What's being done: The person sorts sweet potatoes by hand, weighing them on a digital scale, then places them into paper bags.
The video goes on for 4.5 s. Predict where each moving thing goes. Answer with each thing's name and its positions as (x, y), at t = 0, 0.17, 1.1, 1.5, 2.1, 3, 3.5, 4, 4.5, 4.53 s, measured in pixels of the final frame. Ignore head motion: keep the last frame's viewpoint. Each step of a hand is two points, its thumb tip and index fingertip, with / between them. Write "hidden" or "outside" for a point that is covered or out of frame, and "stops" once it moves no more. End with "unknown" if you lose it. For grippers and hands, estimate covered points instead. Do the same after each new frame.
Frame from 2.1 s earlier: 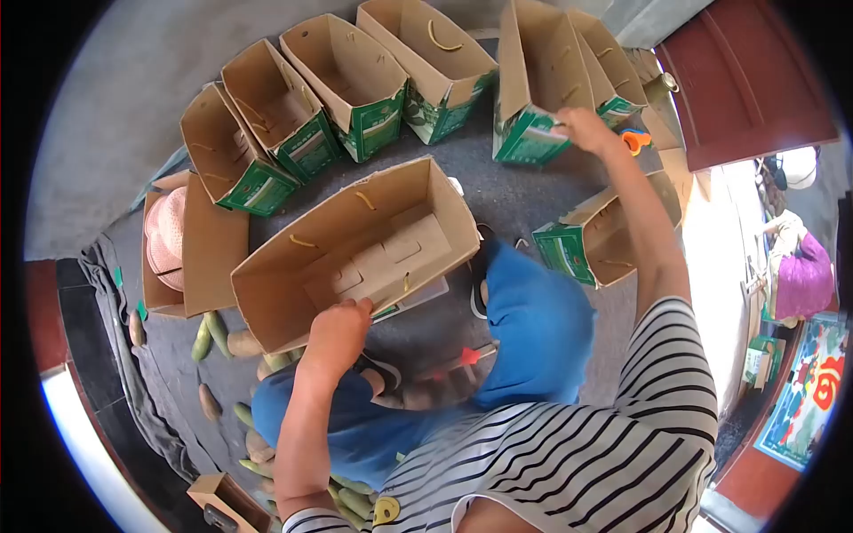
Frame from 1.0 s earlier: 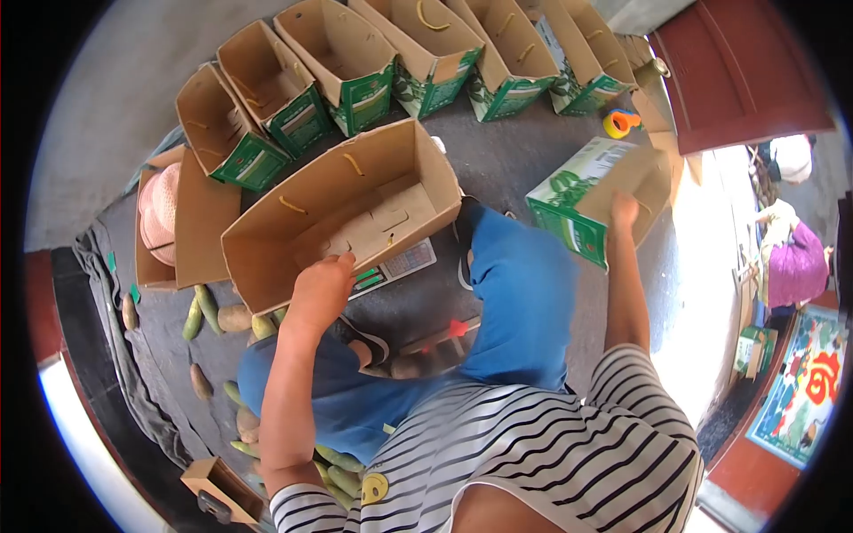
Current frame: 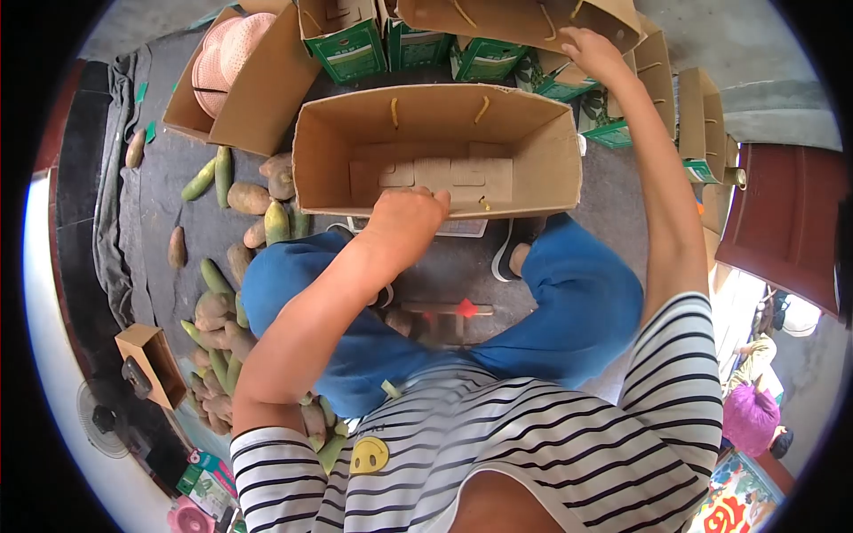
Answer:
green-printed cardboard box with yellow handles: (520, 21) (506, 8) stops
green radish: hidden hidden hidden hidden (261, 395) (339, 286) (442, 167) (442, 167) hidden hidden
green radish: hidden hidden hidden (284, 417) (284, 417) (284, 417) (283, 401) (379, 174) hidden hidden
left hand: (413, 219)/(425, 207) (410, 217)/(421, 204) (264, 280)/(252, 262) (324, 363)/(314, 358) (269, 400)/(253, 401) (284, 277)/(264, 257) (300, 411)/(283, 413) (367, 215)/(307, 164) (268, 293)/(262, 288) (284, 308)/(277, 307)
right hand: (566, 42)/(562, 27) (588, 73)/(582, 57) unknown

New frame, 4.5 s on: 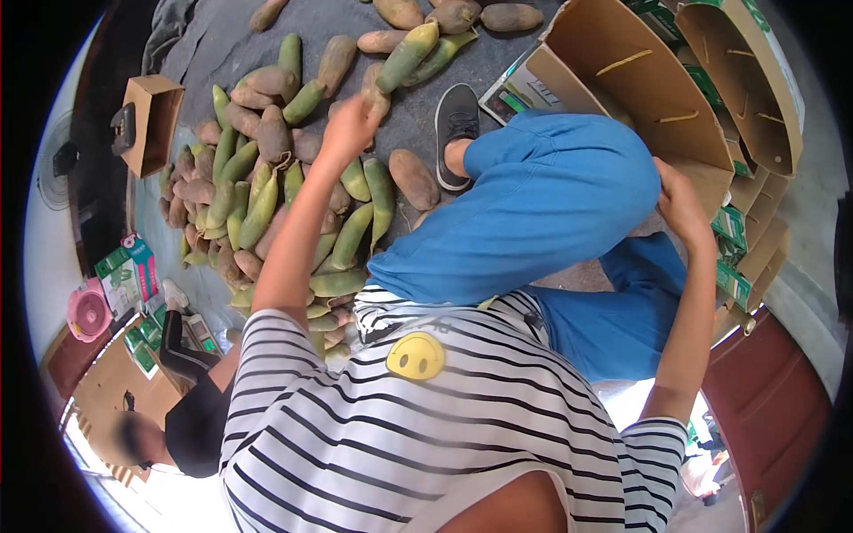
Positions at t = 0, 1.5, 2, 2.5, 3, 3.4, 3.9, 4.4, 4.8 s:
large yellow-green radish: (260, 211) (260, 211) (270, 197) outside (610, 97) stops
green radish: hidden hidden hidden hidden (368, 153) (368, 153) (388, 151) (697, 107) (645, 143)
left hand: (389, 117)/(377, 111) (476, 42)/(466, 12) (273, 220)/(256, 211) (573, 64)/(566, 5) (418, 67)/(409, 43) (335, 164)/(340, 132) (385, 166)/(370, 157) (677, 107)/(711, 74) (342, 188)/(331, 170)

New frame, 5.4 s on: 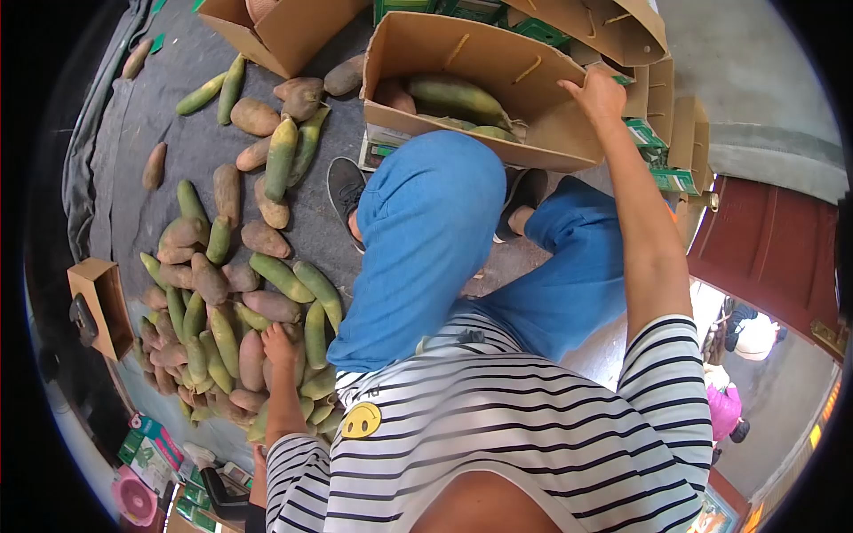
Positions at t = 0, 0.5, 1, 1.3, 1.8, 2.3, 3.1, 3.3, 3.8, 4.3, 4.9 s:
purple-brown sweet potato: (272, 305) (271, 303) (279, 121) (478, 50) hidden hidden (460, 121) (460, 121) (460, 121) (460, 121) hidden
pinkish-brown sweet potato: (252, 360) (252, 360) (252, 360) (252, 360) (252, 360) (252, 360) (259, 209) (401, 59) (503, 94) stops
left hand: (297, 344)/(279, 326) (289, 304)/(264, 294) (335, 130)/(268, 71) (492, 74)/(482, 11) (280, 280)/(265, 271) (287, 354)/(271, 347) (272, 227)/(217, 200) (447, 81)/(371, 4) (476, 163)/(459, 123) (495, 145)/(496, 113) (491, 137)/(491, 124)
right hand: (563, 85)/(589, 81) (572, 87)/(586, 64) (569, 77)/(574, 45) (585, 88)/(573, 46) (552, 145)/(544, 108) (533, 141)/(528, 118) (529, 179)/(530, 145) (530, 176)/(530, 150) (538, 158)/(538, 151) (603, 111)/(601, 95) (553, 66)/(554, 60)

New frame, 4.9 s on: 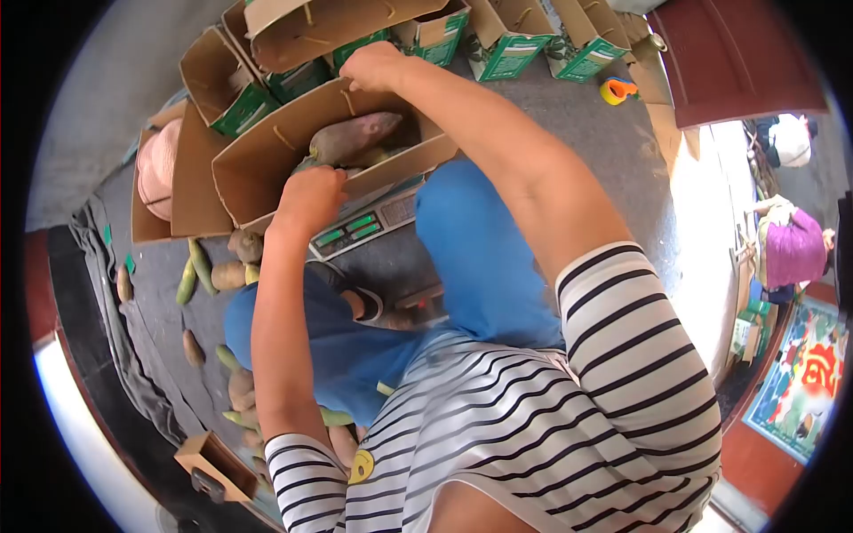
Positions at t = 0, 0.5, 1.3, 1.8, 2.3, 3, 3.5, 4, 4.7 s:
green-printed cardboard box with yellow handles: (333, 153) (607, 213) (653, 298) (631, 308) (586, 326) stops
green-printed cardboard box with yellow handles: (340, 27) (340, 27) (340, 27) outside outside (300, 118) (308, 151) (317, 151) (317, 151)
green radish: hidden hidden hidden hidden hidden (308, 427) (308, 427) (308, 427) (326, 412)
left hand: (342, 200)/(335, 189) (600, 215)/(600, 210) (447, 200)/(442, 165) (358, 202)/(353, 192) (354, 208)/(354, 195) (337, 214)/(338, 202) (345, 246)/(342, 228) (304, 386)/(291, 380) (337, 403)/(344, 409)
right hand: (357, 87)/(356, 78) (631, 255)/(632, 247) (678, 262)/(684, 256) outside outside (355, 126)/(353, 115) (331, 190)/(321, 185) (155, 495)/(108, 473) (157, 312)/(125, 280)

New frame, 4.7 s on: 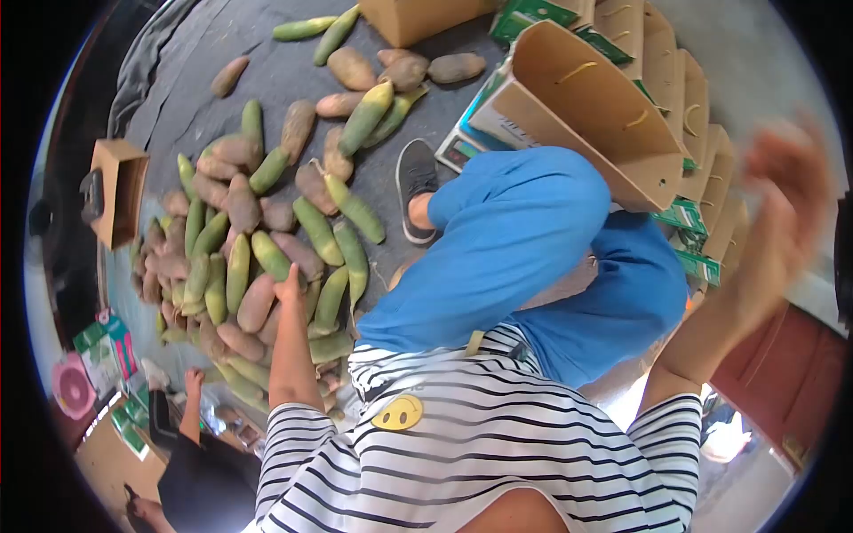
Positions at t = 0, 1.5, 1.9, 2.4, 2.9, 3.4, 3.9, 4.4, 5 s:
green radish: (272, 257) hidden (524, 106) stops
pink sweet potato: (256, 302) (259, 294) (271, 293) (510, 98) hidden hidden hidden hidden hidden
green radish: (329, 298) (329, 298) (329, 298) (329, 298) (329, 298) (331, 292) (353, 189) (567, 129) (567, 129)
left hand: (294, 262)/(289, 272) (259, 304)/(246, 296) (281, 311)/(251, 298) (486, 147)/(446, 87) (520, 102)/(519, 65) (339, 320)/(311, 309) (385, 236)/(365, 222) (423, 166)/(402, 140) (345, 338)/(342, 317)
right hand: (752, 158)/(751, 97) (591, 174)/(587, 158) (589, 175)/(589, 164) (591, 175)/(586, 156) (588, 180)/(583, 165) (584, 177)/(580, 160) stops

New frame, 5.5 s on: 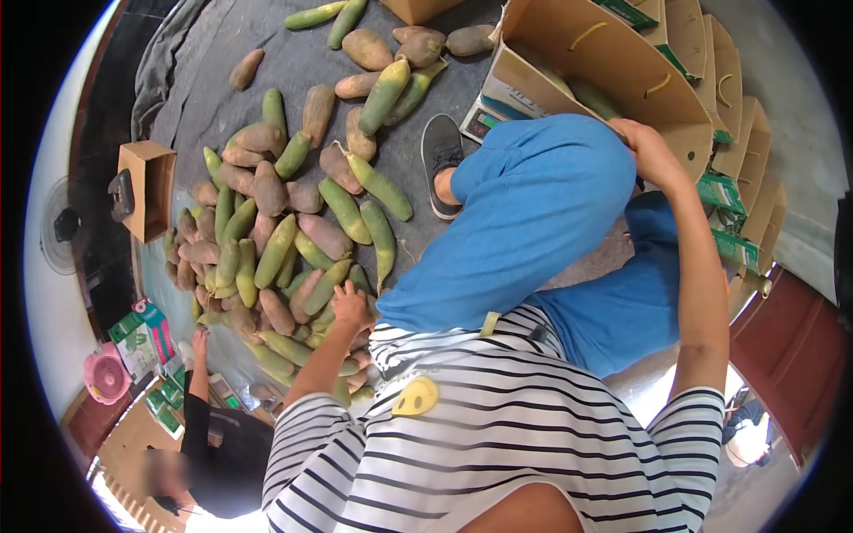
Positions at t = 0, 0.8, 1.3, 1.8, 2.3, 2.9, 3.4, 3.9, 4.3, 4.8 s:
green radish: (327, 286) (376, 73) (589, 87) (589, 87) (589, 87) (589, 87) (589, 87) (589, 87) (589, 87) hidden
long green radish: hidden hidden (324, 237) (325, 230) (557, 61) (601, 111) (601, 111) (601, 111) (601, 111) hidden
green radish with thin root: (380, 187) (380, 187) (380, 187) (380, 187) (380, 187) (380, 187) (380, 186) (420, 110) (634, 106) (676, 131)
left hand: (372, 318)/(359, 295) (409, 78)/(357, 53) (401, 177)/(390, 172) (339, 247)/(323, 251) (536, 103)/(537, 46) (380, 228)/(369, 216) (389, 183)/(378, 189) (424, 124)/(400, 93) (567, 76)/(588, 51) (655, 101)/(655, 83)
right hand: (611, 146)/(605, 131) (612, 150)/(608, 135) (613, 150)/(605, 132) (611, 150)/(604, 132) (612, 152)/(606, 135) (609, 148)/(602, 131) (603, 147)/(596, 131) (600, 149)/(605, 140) (601, 153)/(606, 143) (639, 131)/(640, 121)

